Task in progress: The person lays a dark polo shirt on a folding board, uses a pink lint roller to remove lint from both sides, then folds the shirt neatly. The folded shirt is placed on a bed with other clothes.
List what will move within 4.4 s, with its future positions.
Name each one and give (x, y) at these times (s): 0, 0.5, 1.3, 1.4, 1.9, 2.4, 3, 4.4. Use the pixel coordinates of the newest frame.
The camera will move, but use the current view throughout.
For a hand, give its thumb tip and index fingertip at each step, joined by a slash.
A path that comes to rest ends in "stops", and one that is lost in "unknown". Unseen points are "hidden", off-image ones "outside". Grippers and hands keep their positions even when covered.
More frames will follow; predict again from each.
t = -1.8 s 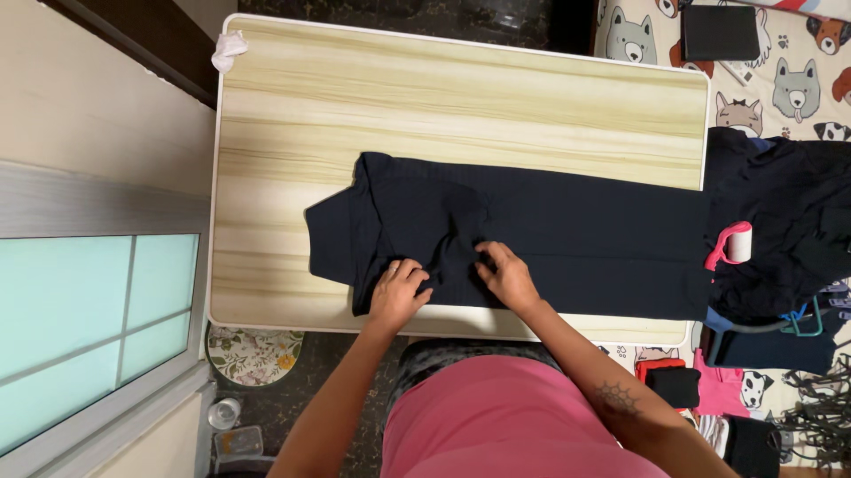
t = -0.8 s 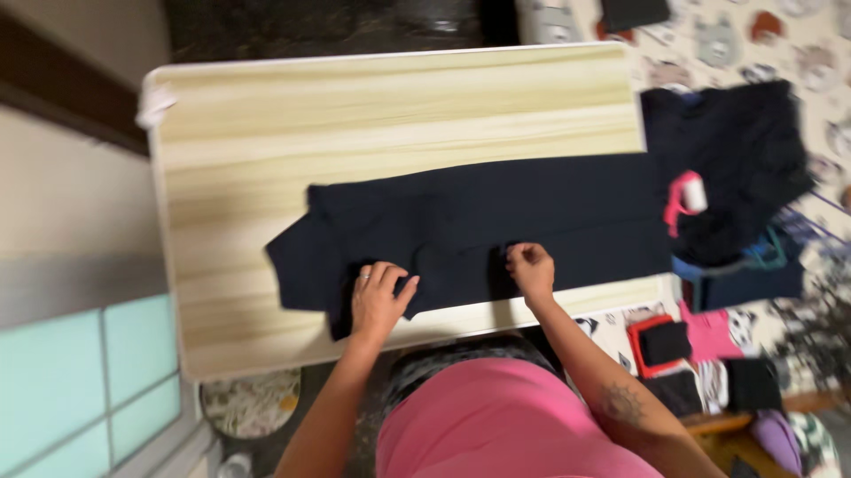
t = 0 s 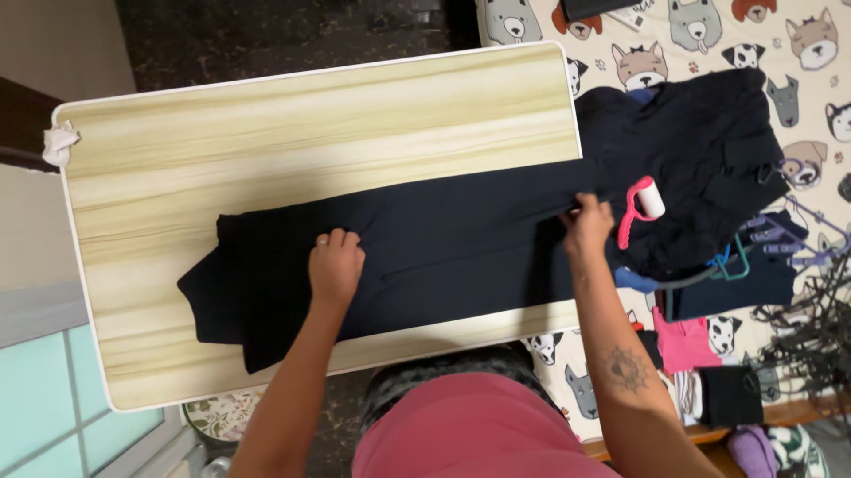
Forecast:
black polo shirt: (406, 255) (396, 260) (381, 254) (379, 257) (362, 267) (340, 266) (331, 254) (416, 250)
left hand: (360, 249)/(355, 241) (339, 258)/(323, 251) (192, 200)/(199, 212) (186, 204)/(191, 217) (245, 330)/(233, 331) (180, 288)/(169, 288) (225, 305)/(220, 308) (290, 301)/(266, 291)
right hand: (582, 194)/(585, 197) (572, 206)/(576, 205) (384, 270)/(388, 230) (387, 272)/(392, 232) (301, 354)/(283, 325) (290, 292)/(286, 286) (216, 195)/(225, 183) (459, 269)/(465, 266)

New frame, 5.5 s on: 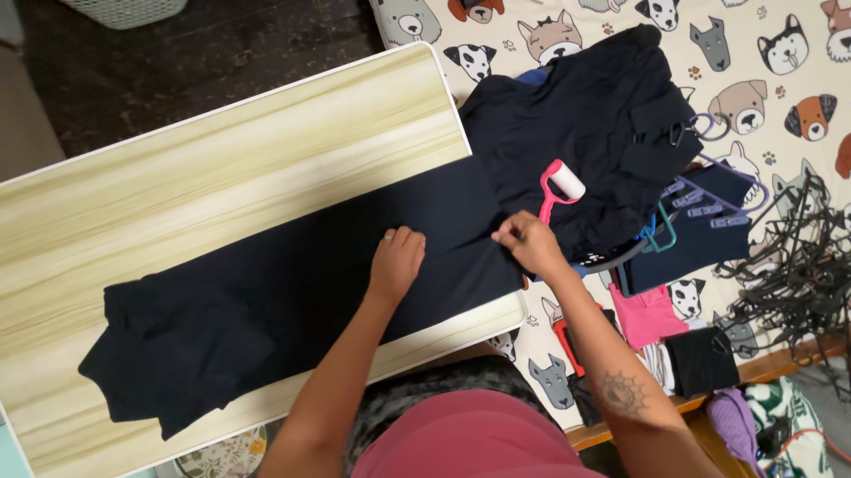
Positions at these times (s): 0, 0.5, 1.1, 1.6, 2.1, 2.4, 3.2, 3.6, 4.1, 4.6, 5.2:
black polo shirt: (312, 292) (325, 287) (305, 281) (289, 296) (196, 324) (180, 338) (174, 348) (179, 284) (319, 289) (324, 297) (313, 295)
left hand: (424, 244)/(422, 240) (425, 293)/(410, 262) (413, 293)/(394, 261) (408, 291)/(384, 261) (86, 353)/(167, 310) (114, 356)/(136, 340) (173, 356)/(161, 346) (131, 271)/(181, 240) (298, 364)/(293, 362) (248, 272)/(239, 272) (234, 260)/(254, 257)
right hand: (495, 237)/(506, 234) (480, 219)/(498, 215) (476, 209)/(483, 212) (460, 216)/(454, 227) (148, 347)/(173, 318) (150, 363)/(152, 332) (237, 327)/(239, 316) (196, 398)/(176, 390) (336, 396)/(330, 384) (374, 234)/(390, 236) (333, 230)/(335, 229)

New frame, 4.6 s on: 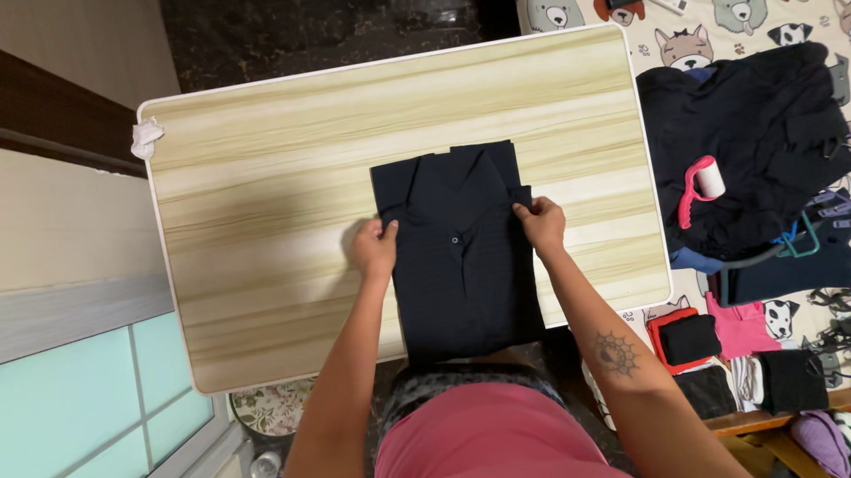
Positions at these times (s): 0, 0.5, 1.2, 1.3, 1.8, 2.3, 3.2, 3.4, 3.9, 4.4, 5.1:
black polo shirt: (459, 259) (461, 253) (456, 241) (456, 239) (457, 228) (456, 228) (453, 227) (455, 225) (456, 218) (446, 220) (456, 211)
left hand: (396, 223)/(382, 223) (394, 207)/(403, 210) (375, 190)/(381, 199) (374, 183)/(379, 185) (437, 207)/(427, 178) (441, 212)/(410, 170) (461, 188)/(453, 183) (464, 189)/(455, 187) (452, 174)/(449, 160) (496, 178)/(493, 163) (508, 122)/(498, 117)
right hand: (517, 207)/(528, 212) (499, 193)/(494, 194) (514, 163)/(502, 167) (515, 159)/(502, 162) (502, 180)/(516, 161) (505, 174)/(517, 155) (476, 219)/(488, 200) (477, 218)/(488, 199) (518, 227)/(527, 218) (510, 243)/(526, 237) (537, 239)/(535, 246)

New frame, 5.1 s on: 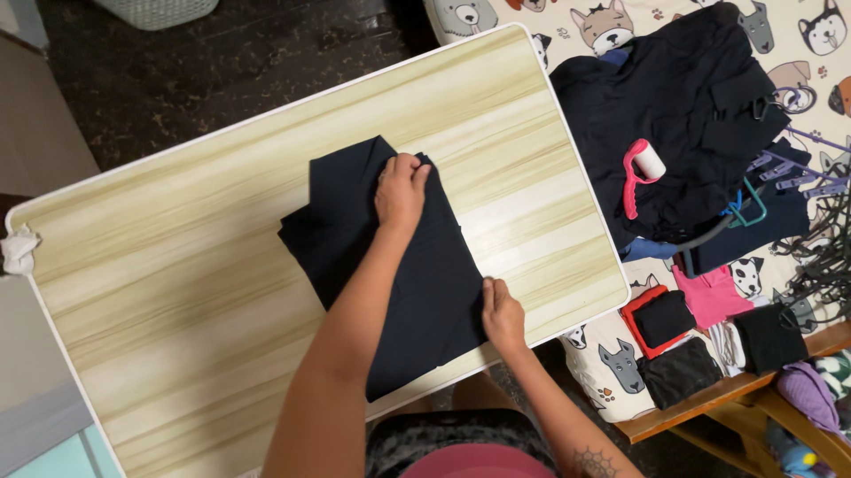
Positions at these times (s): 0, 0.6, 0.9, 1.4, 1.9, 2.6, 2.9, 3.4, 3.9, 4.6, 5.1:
black polo shirt: (394, 270) (390, 280) (390, 318) (345, 311) (324, 337) (685, 359) (776, 350) (808, 263) (794, 212) (715, 192) (754, 212)
left hand: (427, 166)/(416, 163) (374, 358)/(348, 359) (348, 399)/(329, 401) (273, 372)/(261, 375) (285, 386)/(276, 364) (599, 348)/(584, 325) (686, 346)/(671, 327) (707, 288)/(690, 270) (720, 248)/(704, 235) (633, 213)/(620, 228) (706, 297)/(699, 286)
right hand: (487, 280)/(487, 286) (464, 319)/(478, 312) (458, 361)/(468, 344) (405, 260)/(440, 208) (388, 288)/(397, 258) (716, 358)/(727, 342) (814, 351)/(829, 328) (847, 269)/outside (828, 214)/(837, 199) (695, 303)/(702, 296) (664, 336)/(664, 333)

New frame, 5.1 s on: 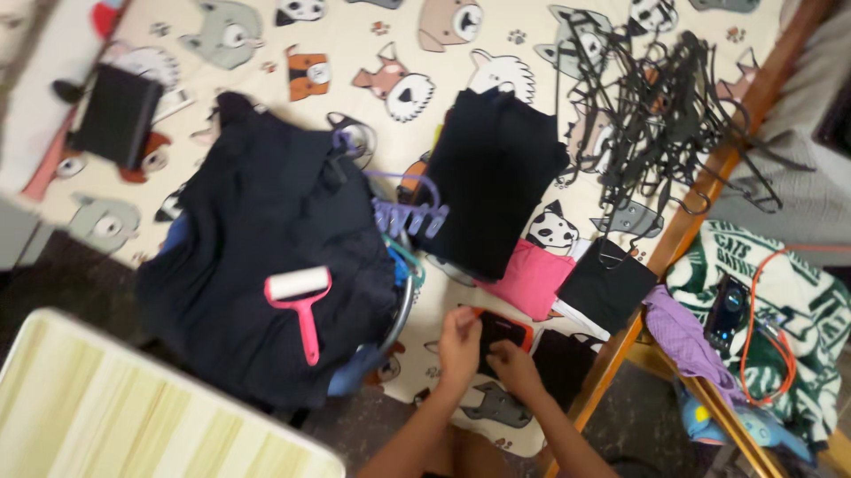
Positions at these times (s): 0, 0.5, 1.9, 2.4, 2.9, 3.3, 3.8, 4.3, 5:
navy polo shirt: (266, 246) (266, 246) (267, 280) (384, 291) (390, 394) outside outside outside outside
pink lint roller: (300, 300) (300, 300) (198, 402) (212, 341) (283, 287) (247, 307) stops
black clothes hanger: (339, 146) (339, 146) hidden hidden hidden hidden outside outside outside
left hand: (476, 323)/(468, 312) (350, 371)/(344, 365) (246, 420)/(232, 408) (250, 374)/(226, 365) (306, 311)/(285, 305) outside outside outside outside
right hand: (488, 357)/(494, 346) (405, 348)/(406, 343) (314, 323)/(315, 305) (568, 437)/(585, 408) unknown

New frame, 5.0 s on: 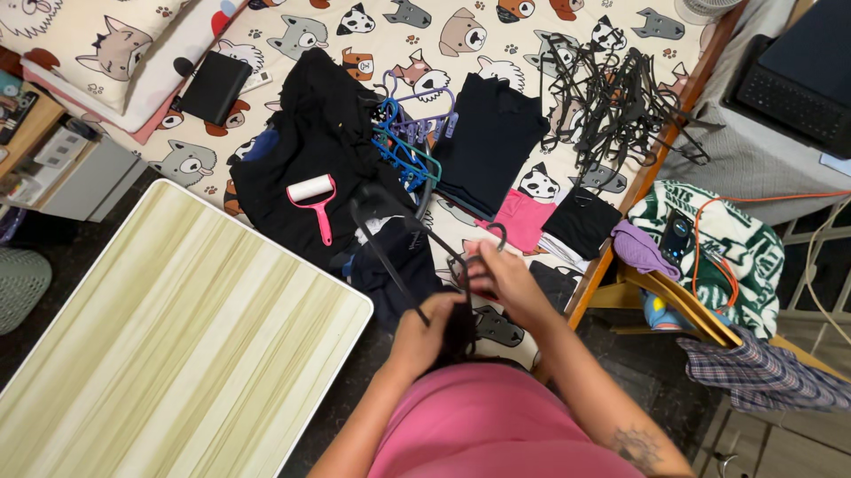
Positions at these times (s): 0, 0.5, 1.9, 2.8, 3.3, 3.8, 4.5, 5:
navy polo shirt: (412, 285) (386, 293) (69, 471) (169, 392) (159, 421) (141, 420) (122, 400) (113, 412)
black clothes hanger: (423, 252) (514, 273) hidden hidden hidden hidden hidden hidden
left hand: (448, 304)/(457, 299) (418, 342)/(397, 323) outside outside outside outside outside outside
right hand: (483, 250)/(466, 264) (520, 260)/(513, 263) (43, 317)/(23, 294) (303, 317)/(319, 316) (296, 354)/(298, 355) (307, 420)/(288, 422) (257, 364)/(253, 335) (245, 374)/(231, 365)

